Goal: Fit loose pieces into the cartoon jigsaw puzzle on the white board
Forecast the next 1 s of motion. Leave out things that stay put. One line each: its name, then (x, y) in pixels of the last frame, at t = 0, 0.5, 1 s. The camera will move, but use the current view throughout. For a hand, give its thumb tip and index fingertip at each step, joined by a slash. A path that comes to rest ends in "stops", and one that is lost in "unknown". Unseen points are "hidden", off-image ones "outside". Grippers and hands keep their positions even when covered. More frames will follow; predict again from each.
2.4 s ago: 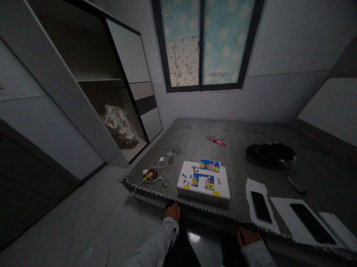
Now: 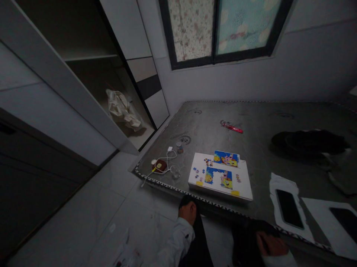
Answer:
left hand: (192, 206)/(196, 208) (192, 198)/(198, 198) (196, 174)/(198, 171)

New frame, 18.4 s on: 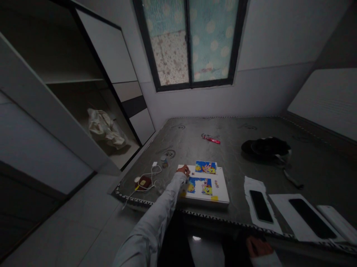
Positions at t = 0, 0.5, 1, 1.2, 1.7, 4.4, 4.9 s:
small jigsaw puzzle piece: hidden (192, 176) (194, 196) (192, 204) (189, 222) hidden (201, 183)
left hand: (189, 173)/(189, 171) (190, 181)/(192, 176) (193, 202)/(194, 195) (192, 210)/(191, 202) (189, 224)/(187, 217) (171, 221)/(172, 228) (170, 220)/(171, 226)

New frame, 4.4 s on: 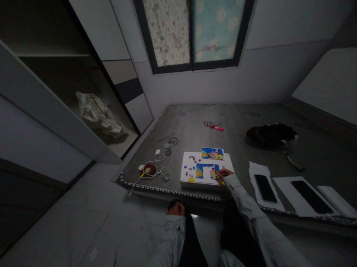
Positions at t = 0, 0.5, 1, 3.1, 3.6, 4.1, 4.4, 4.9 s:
small jigsaw puzzle piece: hidden (209, 169) (206, 167) (205, 175) (204, 175) (204, 174) (204, 174) (199, 162)

